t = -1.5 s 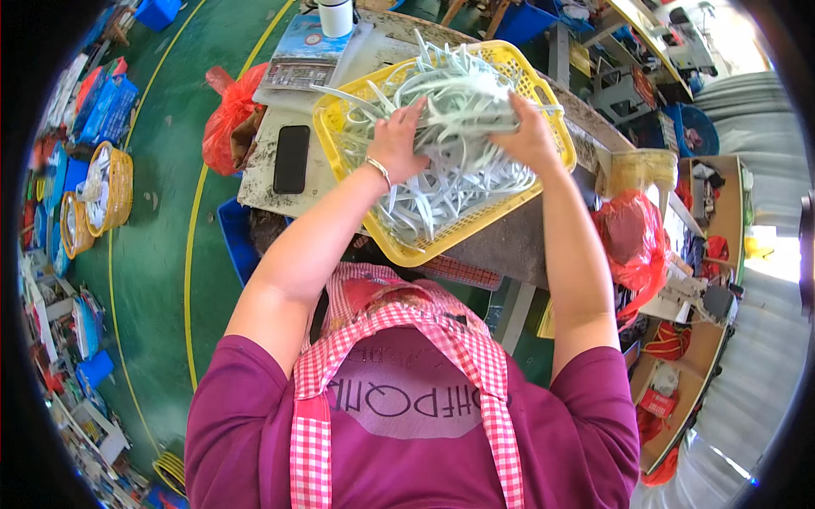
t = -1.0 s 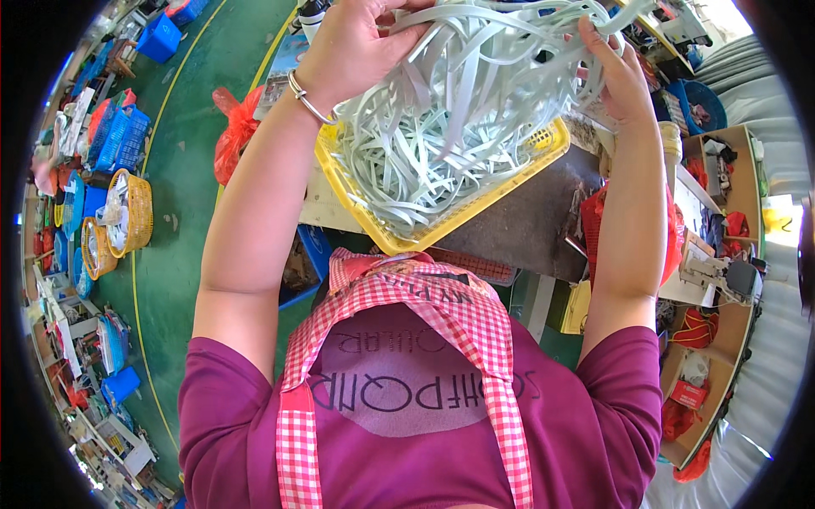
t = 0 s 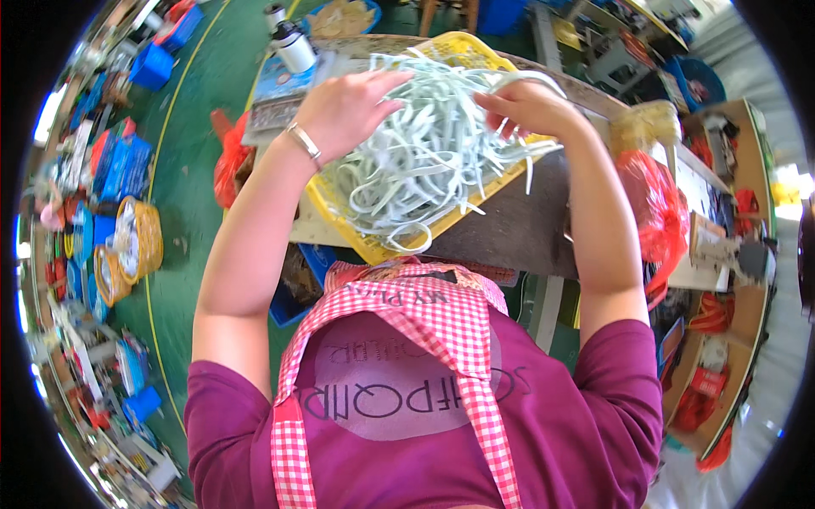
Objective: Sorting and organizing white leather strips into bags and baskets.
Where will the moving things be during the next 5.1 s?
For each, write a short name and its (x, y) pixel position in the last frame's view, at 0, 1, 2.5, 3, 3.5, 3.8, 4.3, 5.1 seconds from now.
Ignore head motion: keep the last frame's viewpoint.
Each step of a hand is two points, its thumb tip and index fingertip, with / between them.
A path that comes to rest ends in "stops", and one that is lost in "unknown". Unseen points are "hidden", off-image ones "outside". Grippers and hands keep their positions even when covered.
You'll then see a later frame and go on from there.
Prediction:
small knotted red bag: (652, 210) (638, 202) (671, 228) (668, 253) stops
red plastic basket: (571, 224) (571, 224) (617, 222) (600, 190) stops
large filled red plastic bag: (232, 159) (232, 159) (232, 159) (232, 159) (232, 159) (232, 159) (221, 160) (245, 112)
red plastic bag with handles: hidden hidden hidden hidden hidden hidden (265, 155) (300, 162)
left hand: (394, 101)/(401, 74) (359, 218)/(344, 189) (586, 244)/(578, 239) (494, 309)/(493, 292) (309, 396)/(307, 389) (313, 379)/(313, 375) (242, 226)/(242, 223) (319, 151)/(315, 143)
right hand: (473, 102)/(489, 122) (654, 223)/(669, 203) (673, 245)/(691, 240) (500, 339)/(499, 333) (283, 335)/(270, 320) (232, 199)/(234, 185) (207, 120)/(205, 112) (224, 75)/(224, 67)

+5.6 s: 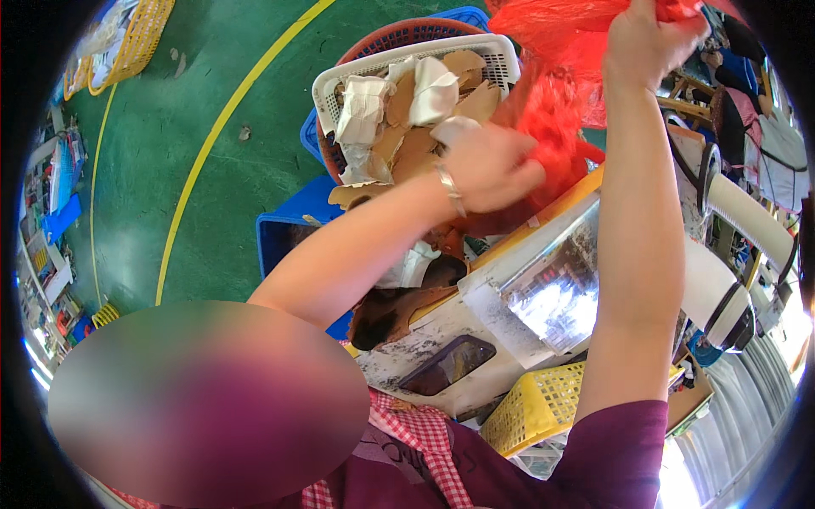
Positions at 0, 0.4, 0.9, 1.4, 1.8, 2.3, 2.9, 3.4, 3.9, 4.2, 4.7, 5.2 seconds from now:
red plastic basket: (589, 440) (589, 440) (589, 440) (589, 440) (589, 440) (589, 440) (589, 440) (589, 440) (593, 405) (587, 396) (585, 389) (596, 447)
large filled red plastic bag: (573, 28) (495, 42) (428, 126) (428, 126) (428, 126) hidden hidden hidden hidden hidden hidden hidden
red plastic bag with handles: (541, 140) (196, 213) outside outside outside outside outside outside outside outside outside outside
left hand: (529, 167)/(515, 165) (190, 278)/(190, 249) (170, 425)/(161, 407) outside outside outside outside outside outside outside outside outside
right hand: outside (575, 7)/outside (210, 368)/(160, 324) outside outside outside outside (482, 505)/(490, 492) (565, 439)/(571, 442) (626, 413)/(641, 415) (634, 403)/(644, 392) (593, 482)/(597, 477)

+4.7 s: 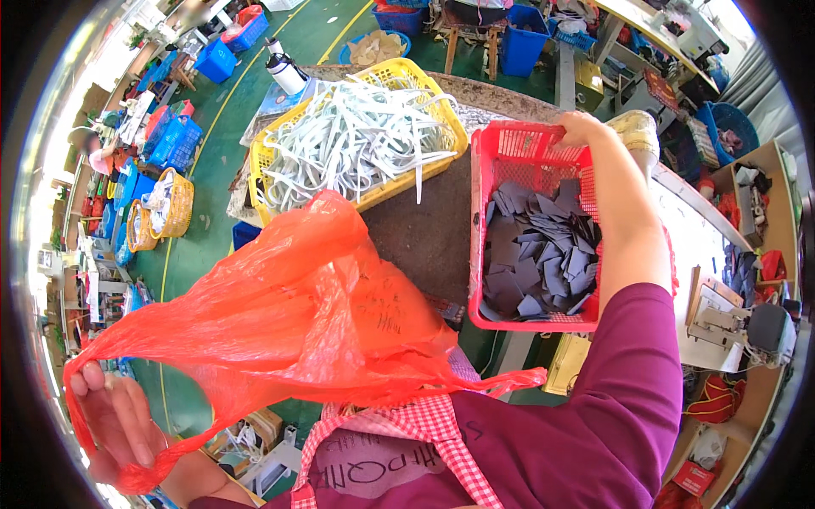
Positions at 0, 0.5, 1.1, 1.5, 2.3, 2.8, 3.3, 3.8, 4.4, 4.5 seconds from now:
red plastic basket: (541, 227) (598, 237) (493, 473) (521, 470) (472, 458) (480, 474) (500, 498) (508, 442) (545, 433) (545, 436)
red plastic bag with handles: (318, 312) (243, 378) (339, 470) (508, 507) (502, 457) (512, 482) (521, 487) (547, 434) (536, 401) (536, 401)
left hand: (108, 477)/(80, 356) (92, 299)/(71, 212) outside outside/(530, 508) (524, 475)/(555, 464) (501, 497)/(507, 495) outside (533, 439)/(537, 441) (535, 378)/(543, 373) (531, 367)/(540, 362)
right hand: (561, 148)/(555, 132) (696, 294)/(694, 283) outside outside (454, 492)/(456, 490) (470, 499)/(481, 502) (494, 507)/outside (492, 435)/(498, 437) (531, 433)/(538, 435) (534, 439)/(542, 440)

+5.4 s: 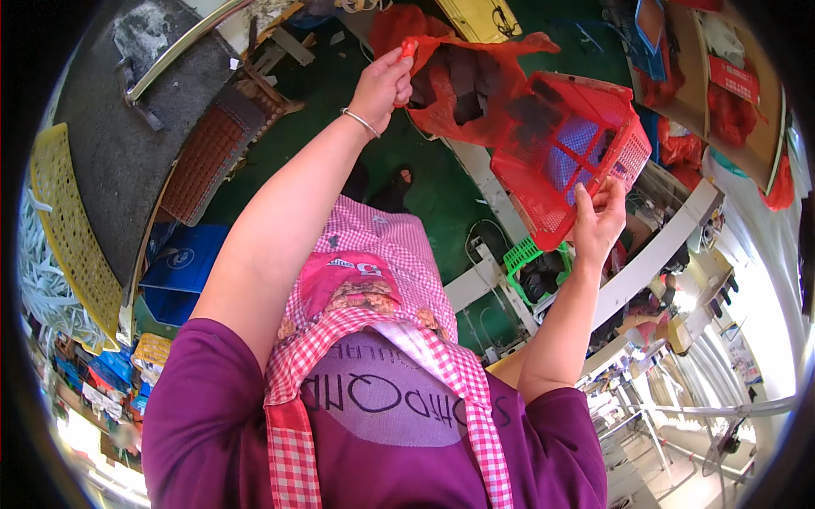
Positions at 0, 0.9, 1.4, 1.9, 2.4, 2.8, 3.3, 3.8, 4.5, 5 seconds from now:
red plastic basket: (569, 153) (568, 126) (160, 69) (108, 74) stops
red plastic bag with handles: (452, 83) (387, 32) (438, 110) (463, 140) (484, 135) (487, 138) (451, 84) (453, 64) (445, 87) (540, 413)
handful of dark leather pieces: hidden (486, 12) (63, 163) (102, 142) (84, 162) (92, 152) (494, 8) (460, 102) hidden hidden
left hand: (409, 60)/(418, 54) (399, 64)/(411, 63) (414, 77)/(414, 61) (458, 81)/(474, 71) (457, 31)/(465, 30) (447, 53)/(451, 52) (412, 90)/(404, 100) (388, 90)/(387, 72) (353, 111)/(341, 114) (483, 440)/outside
right hand: (580, 187)/(597, 185) (686, 278)/(699, 229) unknown

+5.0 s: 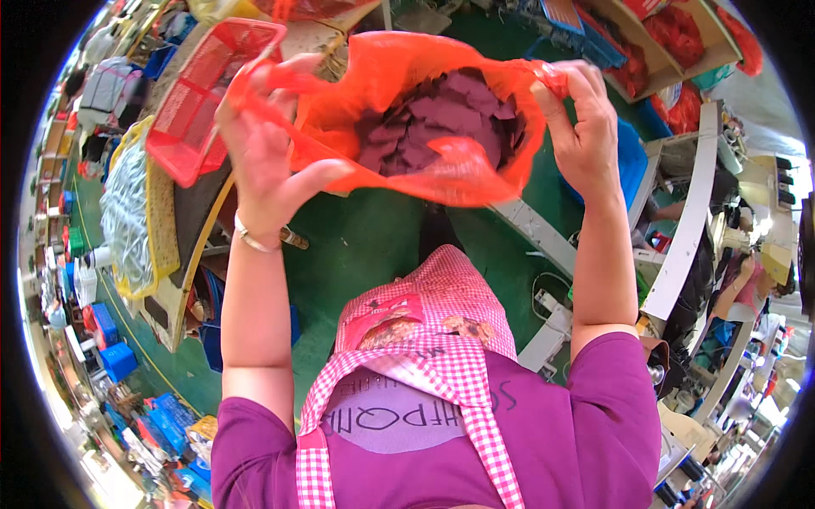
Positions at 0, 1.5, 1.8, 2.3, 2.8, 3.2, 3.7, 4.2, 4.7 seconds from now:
red plastic bag with handles: (414, 121) (364, 476) (377, 290) (397, 307) (391, 305) (373, 321) (335, 395) (249, 442) (237, 422)
left hand: (352, 166)/(261, 65) (257, 416)/(217, 448) (301, 429)/(275, 430) (203, 301)/(267, 346) (428, 253)/(437, 203) (425, 292)/(444, 278) (356, 358)/(348, 367) (286, 475)/(281, 480) (258, 405)/(225, 393)

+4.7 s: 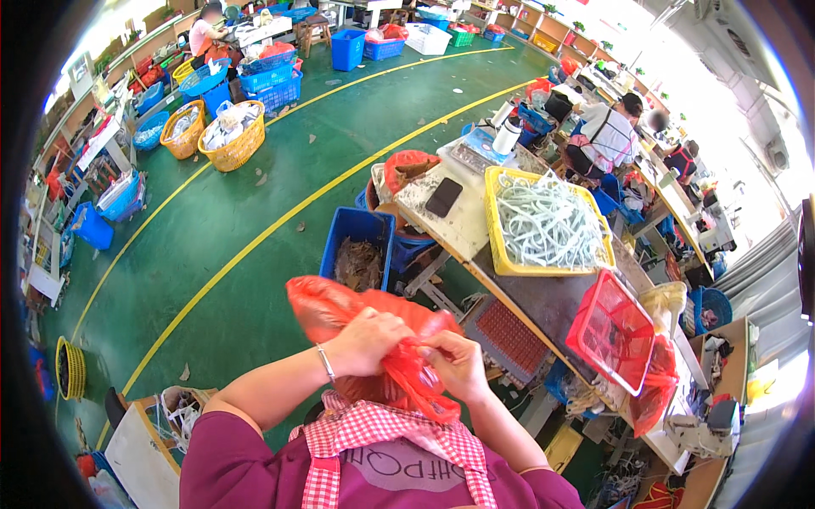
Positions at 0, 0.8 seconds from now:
red plastic bag with handles: (376, 337) (344, 175)
left hand: (389, 368)/(413, 337) (341, 158)/(331, 153)
right hand: (423, 348)/(420, 346) (501, 318)/(500, 322)

